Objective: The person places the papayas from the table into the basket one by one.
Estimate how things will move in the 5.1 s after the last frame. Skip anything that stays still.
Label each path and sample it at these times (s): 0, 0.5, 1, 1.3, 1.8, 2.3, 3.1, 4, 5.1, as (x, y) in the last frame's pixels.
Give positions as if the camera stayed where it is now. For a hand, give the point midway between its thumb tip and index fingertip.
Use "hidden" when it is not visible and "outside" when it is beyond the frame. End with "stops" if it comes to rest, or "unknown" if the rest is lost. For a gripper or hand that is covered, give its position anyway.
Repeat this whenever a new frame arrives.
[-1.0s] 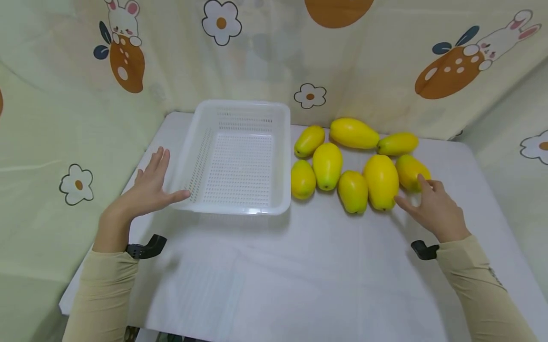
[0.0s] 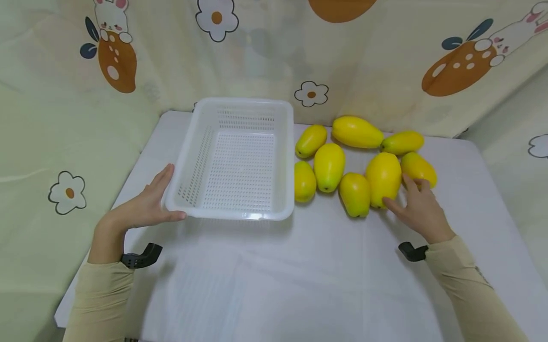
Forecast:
large yellow papaya: (384, 179) (382, 177) (380, 175) (382, 176) (387, 176) (401, 173) (367, 154) (278, 158) (232, 185)
right hand: (398, 184) (388, 177) (385, 175) (387, 174) (393, 175) (409, 171) (377, 158) (288, 165) (249, 185)

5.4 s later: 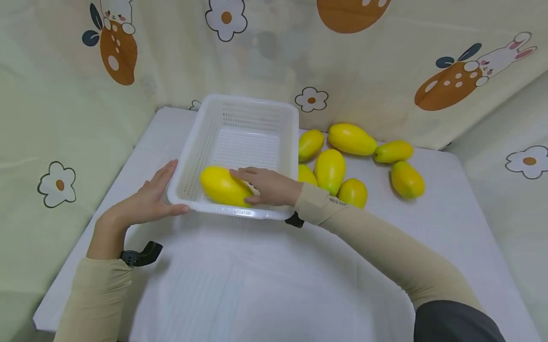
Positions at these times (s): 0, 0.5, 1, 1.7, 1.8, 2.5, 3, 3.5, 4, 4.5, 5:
small orange-yellow papaya: (408, 180) (408, 180) (408, 180) (408, 180) (408, 180) (410, 175) (412, 174) (427, 172) (441, 175) (414, 171) (314, 186)
right hand: (248, 185) (309, 168) (443, 152) (424, 175) (420, 176) (412, 176) (414, 176) (431, 173) (440, 172) (412, 173) (323, 187)

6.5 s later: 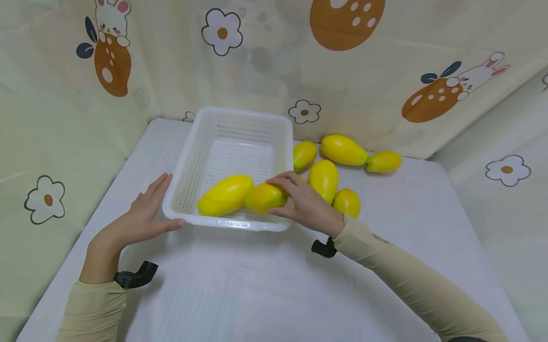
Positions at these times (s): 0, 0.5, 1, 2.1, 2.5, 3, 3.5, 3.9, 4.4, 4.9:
small orange-yellow papaya: (265, 198) (257, 202) (254, 205) (242, 207) stops
right hand: (277, 197) (268, 200) (264, 202) (258, 204) (258, 203) (293, 184) (360, 175) (368, 189) (362, 198) (357, 202)

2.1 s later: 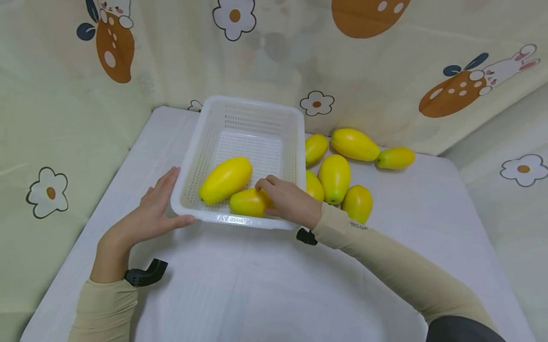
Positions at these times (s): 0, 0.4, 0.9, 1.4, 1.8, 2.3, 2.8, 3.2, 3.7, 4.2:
right hand: (269, 200) (270, 200) (308, 181) (377, 172) (382, 187) (375, 195) (369, 199) (367, 201) (367, 211) (365, 212)

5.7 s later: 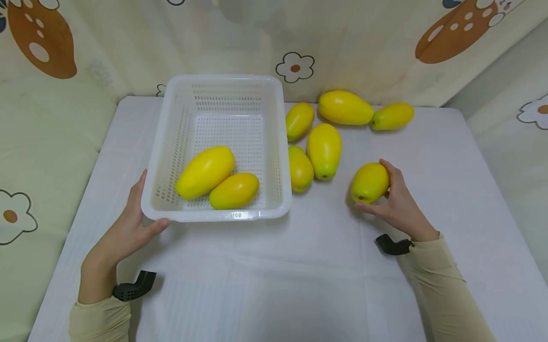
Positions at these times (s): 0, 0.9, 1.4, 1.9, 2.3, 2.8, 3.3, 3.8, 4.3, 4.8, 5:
stubby greenish-yellow papaya: (370, 183) (377, 178) (381, 175) (383, 173) (382, 169) (371, 167) (361, 165) (342, 162) (325, 165) (310, 169) (304, 170)
right hand: (374, 182) (379, 179) (384, 177) (386, 175) (384, 172) (374, 170) (364, 168) (347, 166) (329, 169) (316, 172) (309, 174)

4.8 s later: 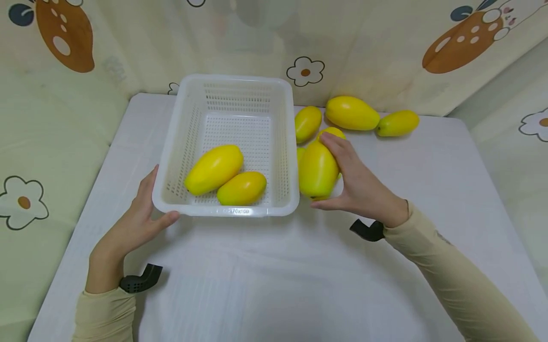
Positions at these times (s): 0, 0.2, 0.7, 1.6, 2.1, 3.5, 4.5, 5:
stubby greenish-yellow papaya: (318, 170) (312, 171) (301, 171) (276, 171) (268, 174) (253, 179) (252, 182) (254, 185)
right hand: (323, 173) (316, 175) (307, 175) (281, 174) (272, 175) (256, 188) stops

